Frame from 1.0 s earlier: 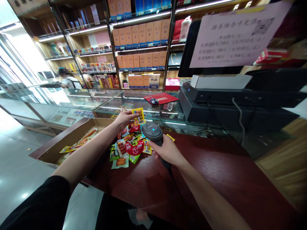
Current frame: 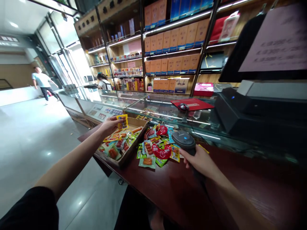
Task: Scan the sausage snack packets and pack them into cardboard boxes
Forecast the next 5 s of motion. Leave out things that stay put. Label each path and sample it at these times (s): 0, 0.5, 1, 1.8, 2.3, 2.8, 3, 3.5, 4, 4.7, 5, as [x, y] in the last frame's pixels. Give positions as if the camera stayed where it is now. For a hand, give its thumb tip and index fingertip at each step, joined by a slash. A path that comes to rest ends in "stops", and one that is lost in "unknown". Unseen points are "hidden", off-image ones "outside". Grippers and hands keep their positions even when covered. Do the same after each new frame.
gray handheld barcode scanner: [186, 143] [188, 142] [207, 137] [208, 138] [196, 141] [197, 140] [197, 140] [192, 142] [185, 144] [202, 140] [219, 138]
light blue snack packet: hidden hidden [175, 134] [172, 134] [177, 127] [179, 127] [179, 127] [163, 126] [124, 123] hidden hidden
left hand: [125, 120]/[124, 118] [126, 120]/[125, 117] [173, 133]/[170, 131] [174, 140]/[171, 134] [180, 134]/[173, 131] [182, 134]/[175, 130] [182, 134]/[178, 130] [165, 129]/[160, 126] [126, 123]/[123, 121] [163, 131]/[158, 130] [181, 138]/[175, 135]
right hand: [178, 150]/[182, 151] [181, 148]/[185, 149] [196, 142]/[201, 144] [198, 144]/[200, 144] [188, 148]/[192, 148] [189, 148]/[193, 149] [190, 148]/[194, 149] [185, 149]/[190, 149] [178, 151]/[182, 151] [192, 146]/[198, 148] [207, 144]/[212, 145]

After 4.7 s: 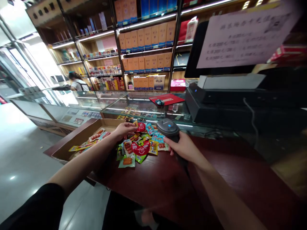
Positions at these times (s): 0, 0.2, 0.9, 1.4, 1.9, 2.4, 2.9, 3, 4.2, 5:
gray handheld barcode scanner: [169, 131] [181, 127] [197, 124] [182, 127] [161, 137] [161, 137] [161, 137] [161, 137] [161, 137] [199, 125]
lime green snack packet: hidden hidden [174, 141] [164, 142] [145, 126] [145, 125] [145, 126] [144, 126] hidden hidden
left hand: [139, 128]/[135, 127] [156, 132]/[152, 130] [175, 150]/[174, 142] [165, 146]/[163, 147] [146, 128]/[144, 127] [146, 128]/[142, 126] [146, 128]/[141, 127] [145, 128]/[140, 126] [108, 126]/[107, 125] [173, 141]/[173, 139]
right hand: [162, 139]/[167, 139] [173, 134]/[177, 134] [187, 130]/[190, 131] [175, 134]/[179, 134] [157, 146]/[159, 143] [157, 145]/[158, 141] [157, 146]/[158, 140] [157, 146]/[158, 141] [155, 145]/[159, 143] [188, 131]/[192, 133]

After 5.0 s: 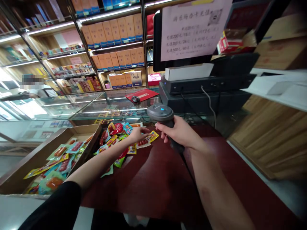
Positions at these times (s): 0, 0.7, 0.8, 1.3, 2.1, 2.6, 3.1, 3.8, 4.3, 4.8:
gray handheld barcode scanner: [163, 118] [169, 126] [171, 139] [164, 156] [137, 179] [106, 180] [144, 181] [125, 161] [127, 157] [127, 157]
yellow snack packet: [152, 136] [144, 132] [143, 131] [157, 125] [122, 129] [71, 152] stops
red snack packet: [123, 153] [123, 153] [123, 153] [123, 153] [123, 153] [123, 153] [123, 153] [123, 131] [125, 133] [125, 133]
left hand: [150, 136]/[149, 135] [148, 134]/[141, 133] [147, 131]/[143, 130] [159, 127]/[157, 124] [111, 136]/[113, 132] [47, 143]/[54, 139] unknown
right hand: [154, 126]/[158, 126] [158, 132]/[163, 135] [158, 146]/[164, 149] [153, 160]/[160, 163] [121, 188]/[133, 186] [89, 193]/[105, 188] [127, 188]/[137, 189] [112, 167]/[121, 168] [116, 161]/[123, 164] [116, 162]/[123, 164]

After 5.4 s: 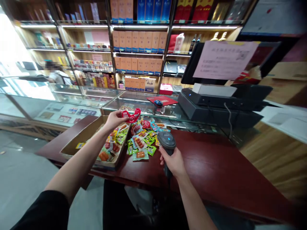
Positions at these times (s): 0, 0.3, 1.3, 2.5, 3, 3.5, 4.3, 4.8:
gray handheld barcode scanner: [167, 143] [157, 142] [184, 143] [168, 136] [167, 136] [168, 137] [148, 137] [181, 142]
red snack packet: [131, 116] [107, 127] stops
yellow snack packet: hidden hidden [161, 142] [156, 121] [154, 120] [152, 119] [112, 126] hidden
right hand: [158, 146]/[162, 149] [149, 146]/[153, 148] [176, 144]/[176, 150] [159, 140]/[162, 142] [159, 139]/[162, 141] [158, 140]/[162, 143] [139, 142]/[143, 144] [172, 144]/[174, 149]

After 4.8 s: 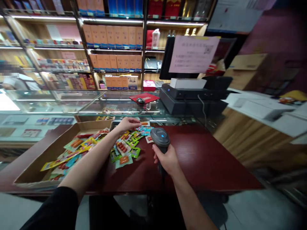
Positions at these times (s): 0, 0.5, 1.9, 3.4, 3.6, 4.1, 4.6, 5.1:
gray handheld barcode scanner: [161, 141] [181, 143] [141, 145] [141, 145] [135, 145] [146, 144] [170, 144] [166, 144]
yellow and clear sausage packet: [150, 139] [154, 137] [129, 128] [104, 120] [82, 122] [71, 138] hidden hidden
left hand: [143, 125]/[140, 124] [155, 142]/[155, 138] [128, 130]/[123, 128] [104, 121]/[98, 120] [81, 120]/[76, 120] [111, 119]/[108, 119] [139, 133]/[137, 132] [136, 139]/[135, 137]
right hand: [152, 144]/[155, 148] [172, 145]/[173, 149] [133, 151]/[137, 153] [132, 151]/[137, 152] [125, 152]/[130, 152] [136, 150]/[141, 152] [161, 148]/[164, 153] [158, 147]/[160, 152]

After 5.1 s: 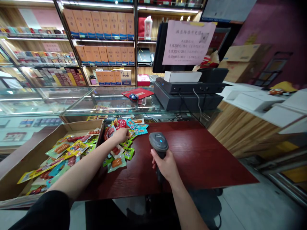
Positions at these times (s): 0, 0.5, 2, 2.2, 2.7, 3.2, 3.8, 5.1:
gray handheld barcode scanner: [159, 145] [157, 147] [138, 141] [139, 141] [122, 143] [120, 145] [163, 141] hidden
lime green snack packet: [130, 135] [130, 135] [127, 124] [128, 124] [94, 123] hidden hidden hidden
light blue snack packet: [141, 130] [141, 130] [141, 130] [141, 130] [141, 130] [141, 130] [144, 131] [124, 125]
left hand: [129, 139]/[128, 137] [131, 144]/[127, 139] [127, 125]/[125, 122] [127, 124]/[125, 122] [93, 123]/[90, 123] [70, 127]/[68, 126] [141, 131]/[142, 132] [126, 129]/[123, 125]
right hand: [151, 149]/[153, 154] [149, 151]/[152, 156] [130, 148]/[135, 149] [131, 147]/[135, 150] [112, 151]/[118, 149] [109, 155]/[117, 153] [156, 146]/[158, 149] unknown

